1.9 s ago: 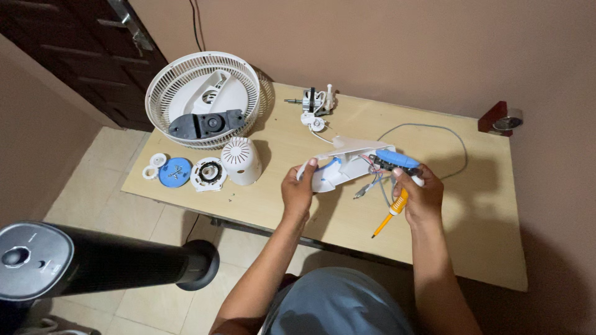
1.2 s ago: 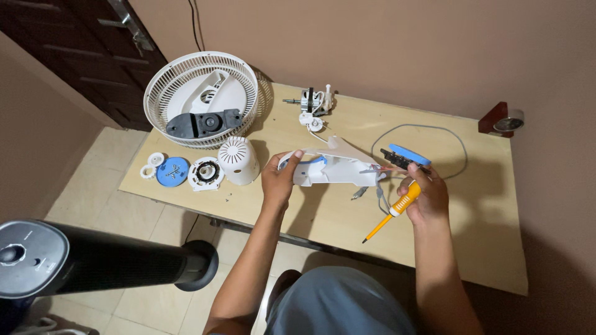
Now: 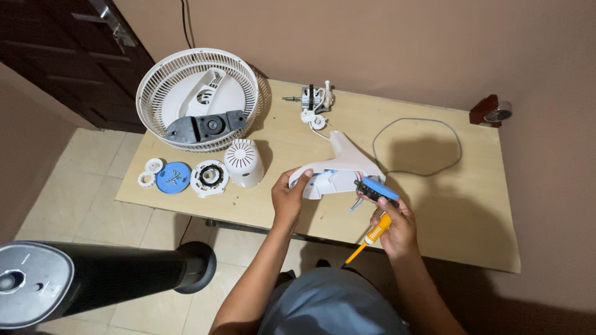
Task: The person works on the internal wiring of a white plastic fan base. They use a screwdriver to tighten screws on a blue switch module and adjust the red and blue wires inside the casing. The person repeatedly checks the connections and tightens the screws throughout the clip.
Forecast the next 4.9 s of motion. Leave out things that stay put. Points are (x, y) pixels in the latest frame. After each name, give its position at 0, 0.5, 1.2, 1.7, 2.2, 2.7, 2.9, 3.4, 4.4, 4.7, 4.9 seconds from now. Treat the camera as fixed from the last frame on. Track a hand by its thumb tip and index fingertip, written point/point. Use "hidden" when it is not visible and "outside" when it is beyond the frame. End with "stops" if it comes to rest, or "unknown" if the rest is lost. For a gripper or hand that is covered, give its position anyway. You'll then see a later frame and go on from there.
white plastic fan base: (340, 170) (329, 186) (322, 192) (324, 196) stops
blue and black switch module: (377, 191) (360, 214) (348, 220) (336, 222) (330, 226) stops
orange screwdriver: (371, 237) (354, 260) (347, 263) (343, 261) (341, 260) (345, 260) (348, 260) hidden hidden (349, 257) (352, 258)
left hand: (309, 173)/(305, 170) (292, 200)/(289, 190) (282, 205)/(277, 189) (312, 227)/(308, 215) (306, 226)/(313, 219) (316, 227)/(318, 222) (319, 230)/(319, 223) (324, 236)/(322, 222) stops
right hand: (382, 201)/(377, 190) (367, 224)/(361, 214) (357, 227)/(350, 220) (343, 231)/(343, 227) (337, 235)/(336, 223) (341, 234)/(337, 229) (341, 234)/(338, 229) (333, 238)/(338, 224) (333, 240)/(337, 222) (337, 240)/(339, 222) (338, 239)/(340, 222)

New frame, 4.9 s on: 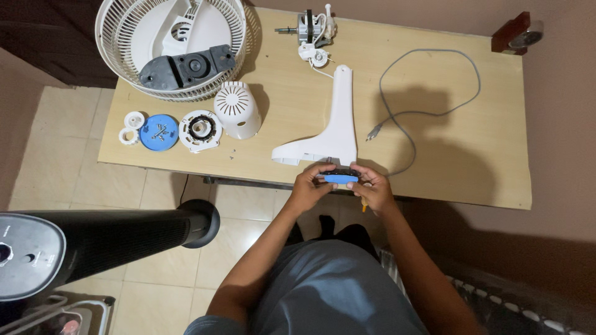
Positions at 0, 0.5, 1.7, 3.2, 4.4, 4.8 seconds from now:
white plastic fan base: (335, 140) (335, 140) (348, 141) (350, 135) (347, 137) (335, 138)
blue and black switch module: (341, 177) (353, 184) (381, 185) (369, 185) (348, 191) (347, 191)
left hand: (335, 186)/(335, 167) (299, 167)/(291, 146) (329, 170)/(323, 156) (314, 166)/(314, 152) (311, 173)/(300, 146) (333, 200)/(324, 194)
right hand: (350, 185)/(351, 168) (362, 194)/(362, 177) (391, 190)/(393, 175) (382, 190)/(391, 172) (380, 177)/(384, 167) (354, 199)/(360, 191)

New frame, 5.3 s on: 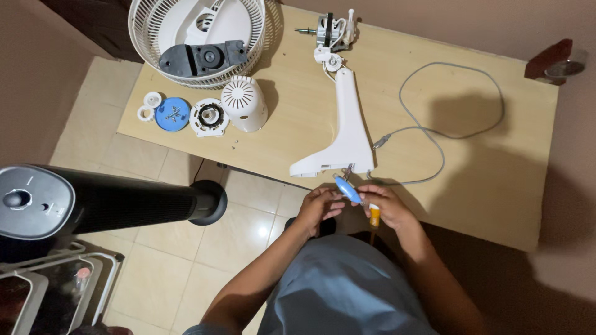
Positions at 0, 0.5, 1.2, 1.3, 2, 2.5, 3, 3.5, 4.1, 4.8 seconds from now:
blue and black switch module: (347, 190) (359, 174) (323, 181) (321, 182) (282, 167) (283, 170) (310, 162) (319, 164) (304, 166) (305, 162)
orange screwdriver: (374, 219) (388, 215) (463, 176) (461, 176) (387, 176) stops
left hand: (333, 194)/(335, 190) (343, 182)/(341, 170) (328, 179)/(330, 173) (327, 180)/(328, 173) (288, 165)/(290, 158) (288, 170)/(291, 158) (290, 170)/(293, 158) (283, 169)/(283, 165) (296, 188)/(300, 186) (300, 197)/(304, 190)
right hand: (363, 196)/(356, 191) (374, 185)/(362, 180) (398, 155)/(402, 149) (399, 152)/(404, 148) (387, 151)/(394, 149) (369, 156)/(378, 149) (310, 171)/(309, 164) (321, 170)/(318, 164) (307, 172)/(306, 164) (309, 166)/(307, 159)

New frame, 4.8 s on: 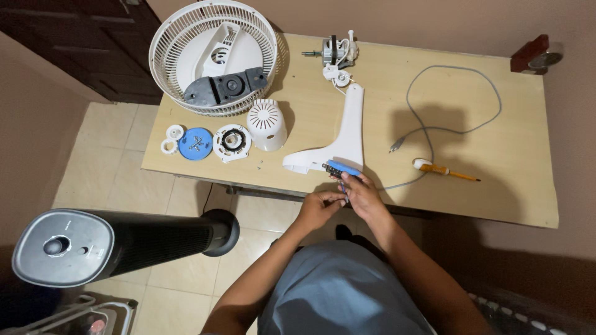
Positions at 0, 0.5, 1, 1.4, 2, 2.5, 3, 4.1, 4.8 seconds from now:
white plastic fan base: (344, 147) (344, 147) (348, 154) (356, 157) (363, 151) (364, 141) (361, 140) (360, 133) (357, 131)
blue and black switch module: (342, 170) (346, 175) (345, 186) (356, 186) (364, 185) (380, 158) (385, 164) (395, 164) (363, 157)
left hand: (341, 204)/(343, 198) (297, 177)/(293, 149) (307, 169)/(313, 156) (331, 178)/(329, 163) (338, 174)/(332, 161) (332, 156)/(332, 148) (327, 160)/(328, 151) (318, 153)/(322, 146) (310, 148)/(318, 144)
right hand: (345, 174)/(341, 168) (347, 183)/(345, 173) (346, 194)/(344, 186) (356, 194)/(357, 183) (363, 192)/(364, 182) (380, 166)/(381, 158) (385, 173)/(386, 162) (395, 170)/(399, 157) (369, 161)/(374, 145)

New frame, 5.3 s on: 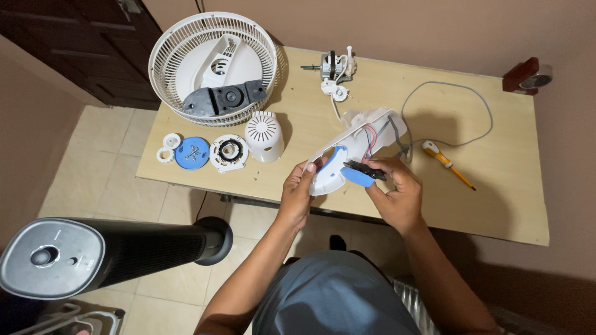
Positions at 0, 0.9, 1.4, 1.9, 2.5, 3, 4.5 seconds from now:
blue and black switch module: (361, 174) (330, 173) (328, 170) (326, 168) (331, 171) stops
right hand: (366, 177)/(372, 163) (338, 184)/(331, 169) (340, 183)/(339, 165) (355, 182)/(356, 166) (352, 181)/(349, 165) (347, 175)/(346, 161) (346, 163)/(347, 160)

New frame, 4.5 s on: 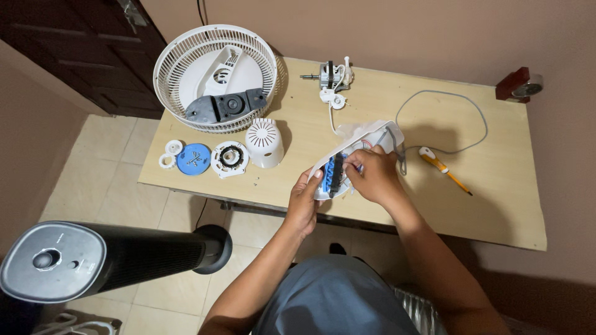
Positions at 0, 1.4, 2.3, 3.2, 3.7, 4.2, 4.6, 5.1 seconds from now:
white plastic fan base: (357, 147) (372, 148) (375, 150) (376, 150) (378, 146) stops
blue and black switch module: (332, 174) (351, 171) (364, 169) (377, 167) (381, 165) stops
left hand: (319, 172)/(324, 167) (346, 185)/(338, 171) (353, 182)/(345, 171) (347, 177)/(347, 172) stops
right hand: (347, 168)/(348, 165) (361, 175)/(361, 158) (388, 168)/(379, 156) (398, 168)/(393, 158) (405, 166)/(399, 153) stops

